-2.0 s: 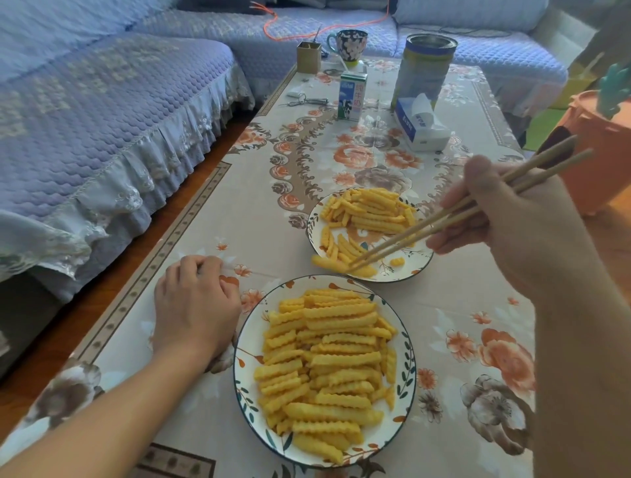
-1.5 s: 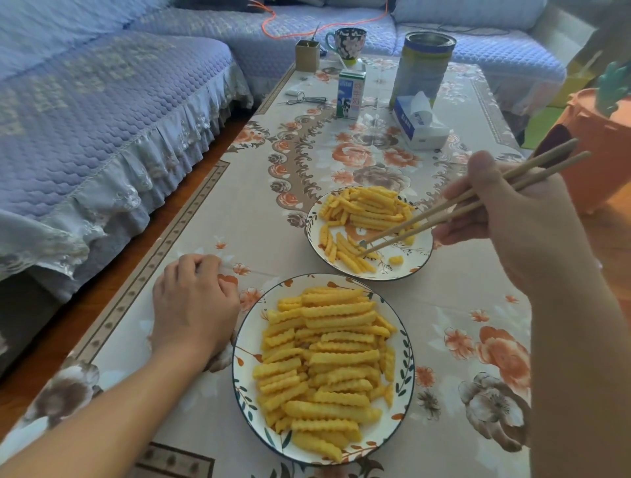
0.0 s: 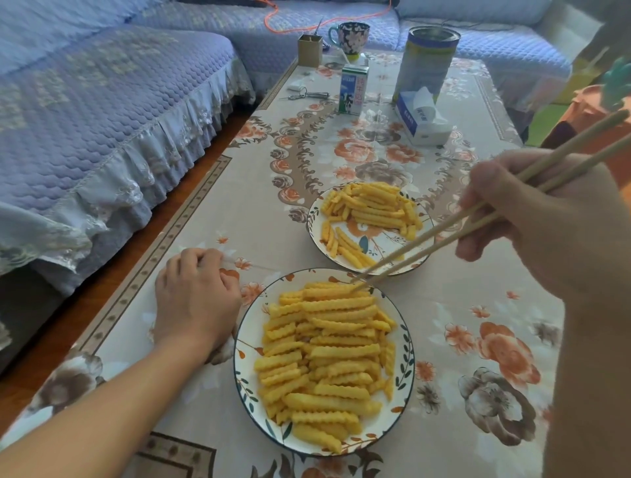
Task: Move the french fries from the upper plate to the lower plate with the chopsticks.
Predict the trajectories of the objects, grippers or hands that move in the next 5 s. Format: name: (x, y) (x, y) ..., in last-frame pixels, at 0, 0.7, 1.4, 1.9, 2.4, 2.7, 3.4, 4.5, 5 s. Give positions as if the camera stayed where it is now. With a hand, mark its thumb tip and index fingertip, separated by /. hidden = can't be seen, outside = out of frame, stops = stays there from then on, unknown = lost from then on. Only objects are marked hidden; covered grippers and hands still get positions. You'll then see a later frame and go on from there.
pair of wooden chopsticks: (490, 207) (467, 202) (432, 217) (433, 209) (437, 208) (476, 190) (486, 198) (403, 244) (416, 210)
crinkle-cut french fry: (350, 258) (350, 258) (350, 258) (350, 258) (350, 258) (350, 258) (350, 258) (283, 363) (284, 363)
right hand: (474, 163)/(461, 199) (461, 160)/(444, 199) (419, 165)/(410, 209) (420, 174)/(410, 205) (432, 172)/(421, 203) (478, 142)/(452, 186) (464, 154)/(454, 194) (376, 208)/(374, 244) (410, 173)/(396, 201)

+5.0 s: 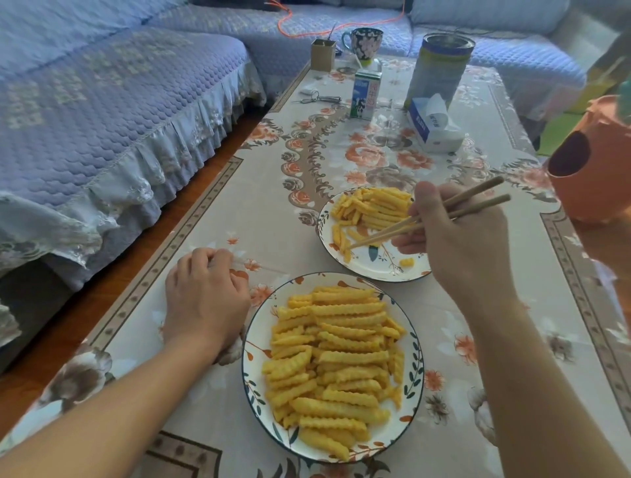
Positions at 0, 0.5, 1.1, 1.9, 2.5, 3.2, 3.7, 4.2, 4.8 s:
pair of wooden chopsticks: (430, 218) (449, 216) (412, 245) (440, 216) (398, 237) (443, 217) (433, 225) (452, 206) (440, 213)
crinkle-cut french fry: (346, 249) (307, 280) (294, 313) stops
crinkle-cut french fry: hidden (345, 246) (345, 246) (359, 244) (304, 291) (305, 288) (305, 288) (305, 288) hidden
crinkle-cut french fry: hidden hidden hidden hidden (355, 237) (356, 235) (299, 279) (298, 294) (298, 294)
crinkle-cut french fry: (336, 236) (336, 236) (336, 236) (336, 236) (336, 236) (336, 236) (336, 236) (336, 236) (332, 248)
right hand: (425, 181)/(411, 208) (447, 164)/(427, 213) (407, 193)/(394, 237) (441, 176)/(421, 209) (393, 192)/(379, 230) (437, 184)/(423, 209) (439, 175)/(413, 216) (453, 169)/(429, 196) (446, 171)/(421, 205)

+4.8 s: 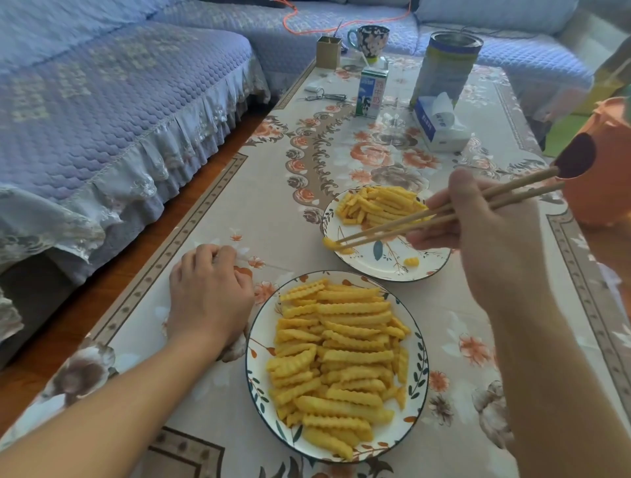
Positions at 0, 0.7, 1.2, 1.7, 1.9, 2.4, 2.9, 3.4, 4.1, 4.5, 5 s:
pair of wooden chopsticks: (449, 212) (480, 204) (493, 213) (368, 263) (452, 213) (501, 204) (491, 207) (513, 201) (466, 210) (457, 217) (450, 262)
crinkle-cut french fry: (337, 246) (295, 302) stops
short french fry piece: (411, 261) (411, 261) (412, 259) (271, 331) (272, 344) stops
crinkle-cut french fry: hidden hidden hidden hidden hidden hidden hidden hidden (378, 254) (386, 255) (356, 362)
right hand: (455, 170)/(430, 204) (480, 159)/(453, 196) (500, 164)/(474, 209) (366, 208)/(345, 256) (437, 166)/(408, 208) (507, 162)/(481, 188) (499, 163)/(474, 193) (526, 151)/(487, 192) (470, 164)/(447, 201) (457, 172)/(437, 212) (430, 207)/(421, 263)

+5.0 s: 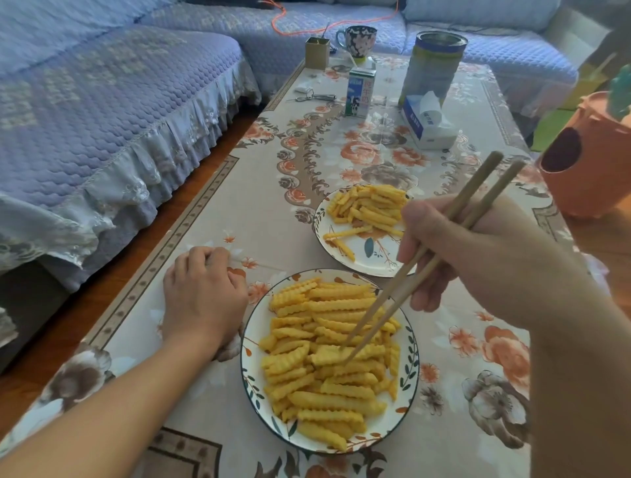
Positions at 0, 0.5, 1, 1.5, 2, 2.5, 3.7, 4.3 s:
pair of wooden chopsticks: (431, 256) (473, 196) (438, 209) (443, 254) (472, 199) (433, 211) (460, 207) (466, 202)
long crinkle-cut french fry: (347, 233) (347, 233) (355, 232) (340, 367) (347, 377) stops
crinkle-cut french fry: (344, 249) (344, 249) (344, 249) (344, 249) (344, 249) (341, 251) (290, 344) (290, 344)
long crinkle-cut french fry: hidden hidden hidden (370, 233) (370, 233) (370, 233) (370, 233) (347, 253)
right hand: (410, 203)/(405, 258) (465, 156)/(442, 191) (438, 172)/(417, 204) (426, 198)/(416, 252) (464, 157)/(444, 195) (439, 168)/(416, 204) (456, 173)/(436, 200) (480, 150)/(446, 196)

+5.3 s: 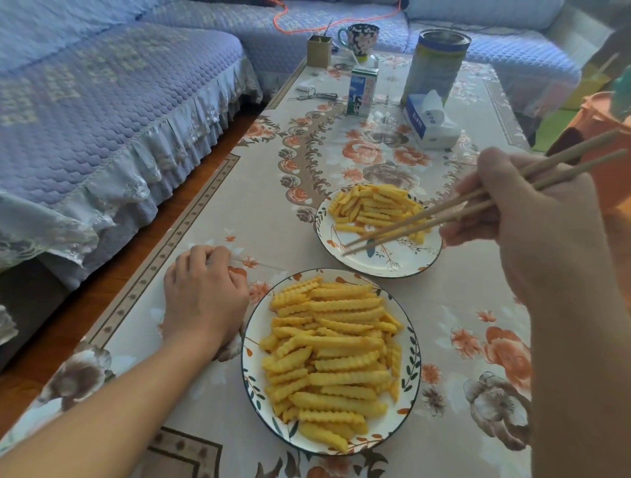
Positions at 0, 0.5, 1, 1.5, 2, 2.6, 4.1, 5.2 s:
pair of wooden chopsticks: (482, 195) (465, 205) (472, 203) (474, 203) (438, 209) (401, 242) (451, 206) (440, 222)
crinkle-cut french fry: hidden (384, 232) (343, 272) (336, 326) stops
crinkle-cut french fry: (349, 229) (349, 229) (349, 229) (349, 229) (351, 228) (286, 320) stops
crinkle-cut french fry: hidden hidden hidden hidden hidden hidden (376, 218) (340, 281)
right hand: (483, 149)/(460, 188) (461, 176)/(442, 198) (479, 144)/(448, 197) (468, 156)/(448, 197) (436, 181)/(419, 203) (403, 186)/(384, 237) (456, 175)/(436, 196) (441, 173)/(424, 216)

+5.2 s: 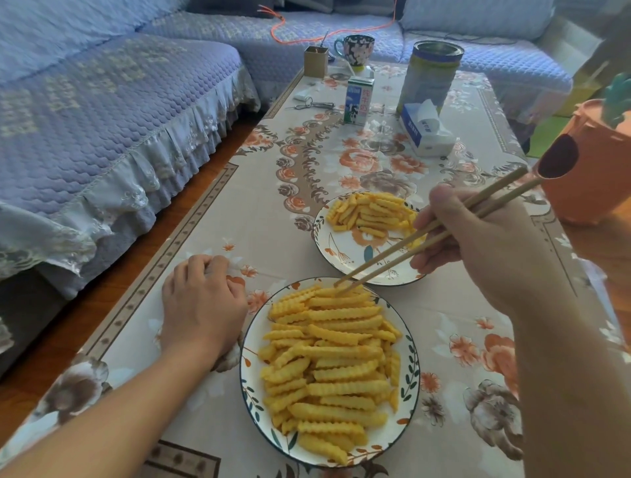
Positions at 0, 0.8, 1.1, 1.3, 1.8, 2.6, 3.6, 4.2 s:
pair of wooden chopsticks: (436, 232) (455, 218) (457, 219) (447, 236) (441, 231) (458, 217) (477, 211) (446, 227)
crinkle-cut french fry: (373, 233) (375, 243) (333, 281) (336, 324) stops
crinkle-cut french fry: hidden hidden hidden hidden hidden hidden (368, 250) (324, 289)
right hand: (436, 183)/(420, 226) (456, 185)/(435, 212) (461, 171)/(437, 215) (442, 183)/(427, 231) (436, 187)/(421, 226) (481, 169)/(451, 207) (476, 166)/(455, 205) (446, 178)/(432, 216)

